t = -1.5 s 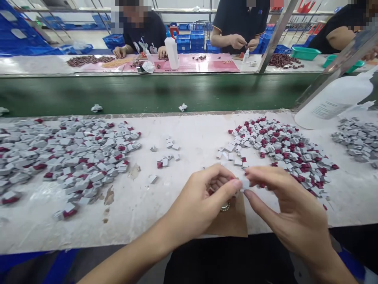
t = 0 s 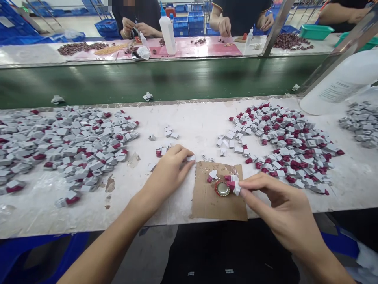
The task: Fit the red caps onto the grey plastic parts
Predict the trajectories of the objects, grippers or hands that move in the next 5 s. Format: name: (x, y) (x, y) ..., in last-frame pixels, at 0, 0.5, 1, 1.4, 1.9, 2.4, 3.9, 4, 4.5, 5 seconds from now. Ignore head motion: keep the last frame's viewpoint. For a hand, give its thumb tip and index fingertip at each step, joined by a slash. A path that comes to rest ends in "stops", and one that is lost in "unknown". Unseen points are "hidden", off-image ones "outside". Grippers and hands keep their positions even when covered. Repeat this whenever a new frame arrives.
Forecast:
grey part with red cap: (234, 187) (251, 165) (250, 165) (247, 152) (237, 80) (227, 64) (196, 75) (187, 79) (179, 85) (162, 82)
small grey plastic piece: (191, 159) (234, 162) (236, 163) (235, 153) (230, 88) (223, 79) (197, 90) hidden hidden hidden
grey part with red cap: (296, 88) (296, 88) (296, 88) (296, 88) (296, 88) (296, 88) (296, 88) (296, 88) (216, 63) (224, 74)
left hand: (194, 160)/(196, 159) (243, 164)/(240, 160) (245, 166)/(242, 163) (243, 154)/(243, 152) (235, 96)/(235, 94) (230, 84)/(227, 84) (201, 89)/(200, 90) (188, 89)/(188, 90) (180, 89)/(177, 91) (158, 127)/(165, 123)
right hand: (241, 188)/(239, 188) (254, 166)/(255, 164) (251, 168)/(252, 165) (247, 156)/(249, 155) (236, 85)/(241, 92) (230, 73)/(235, 81) (204, 83)/(204, 82) (204, 85)/(205, 80) (211, 79)/(215, 75) (226, 84)/(226, 83)

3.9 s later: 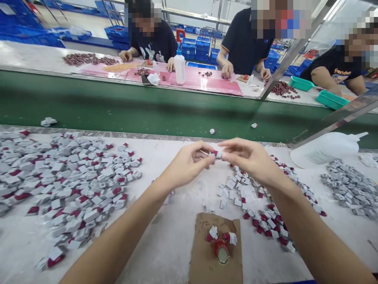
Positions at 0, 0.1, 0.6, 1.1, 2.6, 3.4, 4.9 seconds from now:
grey part with red cap: (217, 154) (202, 138) (189, 123) (113, 137) stops
grey part with red cap: (212, 131) (212, 131) (226, 117) (231, 123) outside (263, 279) (226, 175)
small grey plastic piece: hidden hidden hidden hidden (235, 241) (218, 220) hidden
left hand: (216, 156)/(214, 153) (201, 140)/(200, 140) (189, 127)/(186, 127) (166, 171)/(173, 165) (246, 239)/(245, 233) (225, 226)/(220, 215) (213, 167)/(211, 164)
right hand: (219, 151)/(218, 145) (215, 137)/(215, 130) (218, 120)/(222, 117) (231, 128)/(232, 127) (256, 255)/(254, 246) (251, 258)/(249, 256) (260, 197)/(257, 192)

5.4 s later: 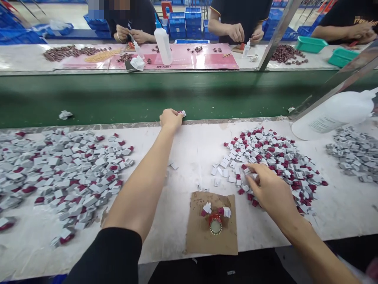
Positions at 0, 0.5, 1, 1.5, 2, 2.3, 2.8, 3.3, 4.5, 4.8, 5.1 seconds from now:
grey part with red cap: (183, 114) (59, 125) stops
grey part with red cap: (246, 170) (246, 177) (245, 179) (245, 181) (242, 184) (240, 186) (237, 188) (214, 237) (215, 187) (175, 120) (175, 112)
small grey plastic piece: hidden (171, 170) (176, 177) (185, 185) (185, 186) (186, 187) (184, 189) (201, 194) (216, 182) hidden hidden
grey part with red cap: (291, 110) (291, 110) (291, 110) (291, 110) (291, 110) (291, 110) (291, 110) (291, 110) (291, 110) (190, 114) (193, 111)
left hand: (182, 117)/(179, 114) (172, 167)/(177, 157) (182, 174)/(182, 173) (185, 188)/(188, 186) (185, 188)/(189, 186) (184, 190)/(189, 187) (185, 192)/(189, 189) (201, 199)/(201, 194) (221, 184)/(223, 180) (177, 124)/(177, 122) (176, 117)/(174, 115)
right hand: (248, 175)/(245, 169) (249, 177)/(243, 175) (244, 179)/(246, 179) (246, 180)/(241, 176) (245, 182)/(246, 181) (240, 182)/(249, 188) (249, 190)/(245, 194) (232, 238)/(224, 243) (224, 182)/(218, 179) (193, 120)/(191, 115) (193, 114)/(188, 111)

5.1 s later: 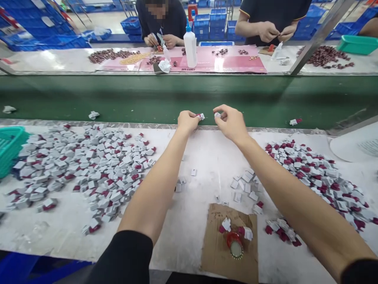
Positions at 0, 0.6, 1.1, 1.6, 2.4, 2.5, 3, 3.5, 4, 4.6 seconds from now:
grey part with red cap: (201, 117) (200, 129) stops
grey part with red cap: (217, 116) (287, 233) (266, 275) (258, 268) (292, 240) (301, 241) (329, 254) (310, 248) (192, 131) (199, 118)
small grey plastic piece: (194, 172) (194, 172) (198, 174) (207, 190) (245, 204) (241, 203) (252, 203) (251, 207) hidden hidden
grey part with red cap: (295, 121) (295, 121) (295, 121) (295, 121) (295, 121) (295, 121) (295, 121) (295, 121) (295, 121) (264, 170)
left hand: (198, 120)/(196, 118) (183, 166)/(191, 163) (198, 169)/(200, 164) (208, 194)/(212, 193) (248, 212)/(252, 204) (251, 208)/(254, 200) (264, 214)/(263, 207) (262, 219)/(263, 210) (189, 133)/(189, 127) (202, 123)/(203, 119)
right hand: (217, 119)/(212, 115) (286, 234)/(282, 228) (257, 262)/(254, 263) (255, 260)/(251, 263) (278, 221)/(283, 219) (282, 220)/(288, 217) (281, 218)/(285, 217) (263, 218)/(267, 219) (209, 128)/(203, 117) (258, 174)/(257, 168)

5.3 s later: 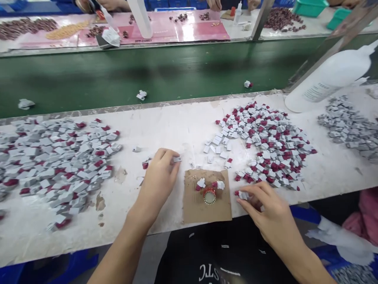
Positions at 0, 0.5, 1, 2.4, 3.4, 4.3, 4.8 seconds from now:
grey part with red cap: (241, 194) (242, 205) (235, 205) (216, 169) (147, 87) (5, 88) (5, 88)
small grey plastic piece: (177, 159) (178, 167) (179, 171) (217, 166) hidden hidden hidden
grey part with red cap: (248, 84) (248, 84) (248, 84) (248, 84) (232, 146) (241, 151) (234, 190)
left hand: (178, 160)/(181, 159) (179, 169)/(180, 166) (179, 172)/(183, 172) (223, 168)/(225, 166) (173, 97)/(174, 91) (248, 148)/(243, 150) (209, 151)/(209, 148)
right hand: (241, 197)/(239, 194) (246, 205)/(240, 204) (248, 209)/(241, 212) (228, 170)/(228, 167) (233, 146)/(231, 150) (241, 155)/(240, 146) (238, 194)/(236, 196)

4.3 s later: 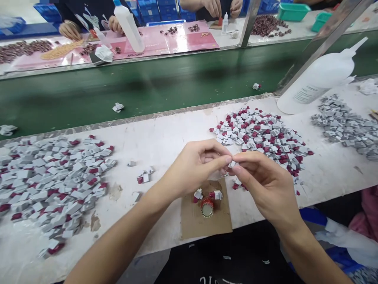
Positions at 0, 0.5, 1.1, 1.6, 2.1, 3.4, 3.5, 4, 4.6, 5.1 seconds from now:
grey part with red cap: (232, 165) (227, 207) (211, 218) (228, 187) (227, 174) (168, 119) (167, 110) (152, 100) stops
small grey plastic piece: hidden (204, 159) (191, 162) (189, 161) (215, 167) hidden hidden hidden hidden hidden
grey part with red cap: (256, 86) (256, 86) (256, 86) (256, 86) (256, 86) (256, 86) (169, 96) (201, 114) (222, 185) (217, 214)
left hand: (240, 160)/(235, 162) (204, 161)/(205, 157) (190, 165)/(194, 162) (192, 161)/(193, 159) (220, 172)/(215, 164) (170, 123)/(169, 117) (167, 113)/(165, 109) (190, 119)/(193, 112) (217, 190)/(225, 193) (146, 172)/(154, 169)
right hand: (233, 168)/(232, 158) (235, 207)/(232, 210) (222, 219)/(213, 226) (234, 186)/(236, 181) (234, 172)/(234, 165) (187, 106)/(180, 98) (176, 103)/(169, 95) (198, 112)/(199, 109) (226, 190)/(219, 186) (223, 218)/(216, 224)

